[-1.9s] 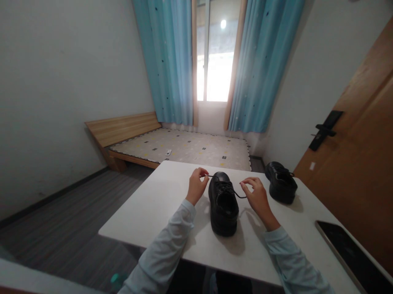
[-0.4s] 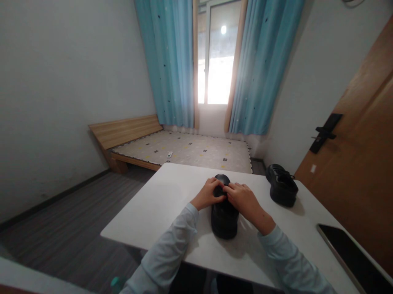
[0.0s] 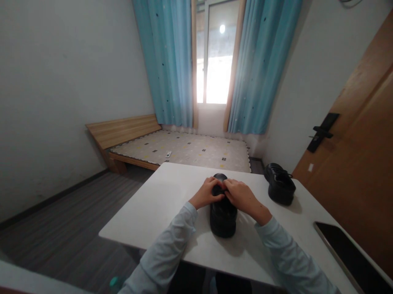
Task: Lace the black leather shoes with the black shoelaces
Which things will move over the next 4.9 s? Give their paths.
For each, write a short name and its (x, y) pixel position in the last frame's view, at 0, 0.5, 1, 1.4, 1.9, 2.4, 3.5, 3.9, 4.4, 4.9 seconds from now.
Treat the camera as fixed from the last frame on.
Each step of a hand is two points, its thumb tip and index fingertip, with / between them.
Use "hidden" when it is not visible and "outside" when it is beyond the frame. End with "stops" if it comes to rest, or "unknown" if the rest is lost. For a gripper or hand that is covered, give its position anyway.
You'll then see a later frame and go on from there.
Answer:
black shoelace: (223, 190) (224, 191) (224, 191) (225, 192) (224, 190) (224, 191) (225, 190) (229, 189) (233, 188) (234, 190)
right hand: (227, 190)/(222, 189) (227, 191)/(225, 190) (226, 191)/(225, 189) (227, 191)/(226, 190) (227, 192)/(225, 192) (227, 191)/(226, 190) (228, 191)/(225, 190) (231, 182)/(230, 185) (245, 173)/(240, 177) (248, 177)/(246, 180)

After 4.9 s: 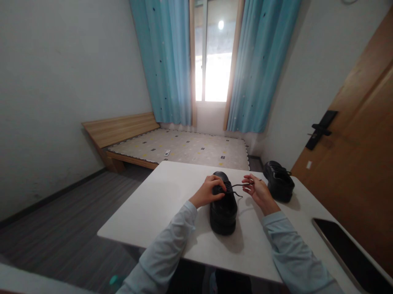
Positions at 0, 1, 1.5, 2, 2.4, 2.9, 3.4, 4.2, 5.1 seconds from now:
left hand: (225, 196)/(226, 191) (217, 191)/(220, 192) (219, 185)/(223, 184) stops
right hand: (249, 175)/(246, 177) (238, 177)/(238, 179) (229, 186)/(230, 187) (227, 186)/(229, 188) (227, 185)/(230, 187) (230, 180)/(232, 184) (226, 184)/(229, 186) (227, 182)/(229, 185) (229, 182)/(231, 180)

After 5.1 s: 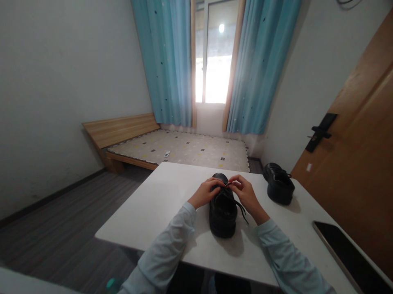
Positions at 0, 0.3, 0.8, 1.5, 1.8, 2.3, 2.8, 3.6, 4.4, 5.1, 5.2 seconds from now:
right hand: (228, 185)/(230, 182) (230, 184)/(231, 183) (232, 187)/(231, 184) (239, 184)/(240, 184) (241, 182)/(243, 182) (242, 177)/(245, 179) (241, 176)/(246, 176) (247, 177)/(246, 175) (226, 193)/(224, 186) unknown

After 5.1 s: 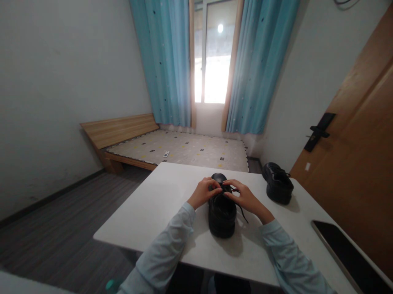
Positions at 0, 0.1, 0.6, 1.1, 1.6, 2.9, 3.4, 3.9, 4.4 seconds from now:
left hand: (222, 190)/(219, 190) (222, 189)/(219, 190) (217, 182)/(216, 185) (223, 190)/(220, 190) (220, 185)/(219, 186) (223, 189)/(215, 185) (221, 188)/(215, 186) (217, 191)/(219, 187) (213, 186)/(213, 183)

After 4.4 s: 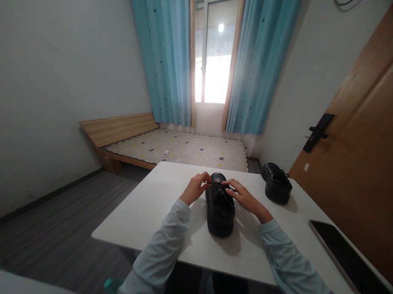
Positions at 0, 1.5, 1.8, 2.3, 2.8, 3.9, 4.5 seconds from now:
black shoelace: (217, 186) (216, 185) (217, 185) (216, 184) (220, 189) (226, 190) (227, 188)
left hand: (212, 185)/(211, 183) (212, 178)/(205, 178) (212, 180)/(209, 181) (210, 177)/(207, 177) (216, 183)/(214, 186) (221, 192)/(222, 185) (221, 192)/(222, 185)

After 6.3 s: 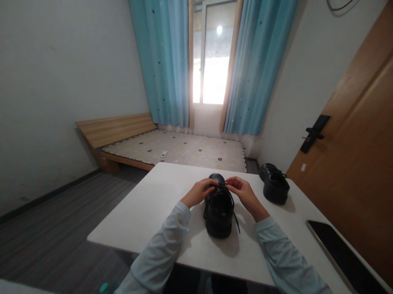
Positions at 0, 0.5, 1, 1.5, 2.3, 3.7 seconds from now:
left hand: (215, 189)/(219, 186) (216, 189)/(220, 186) (220, 196)/(222, 187) (220, 199)/(214, 197) (218, 188)/(212, 193) (218, 191)/(223, 187)

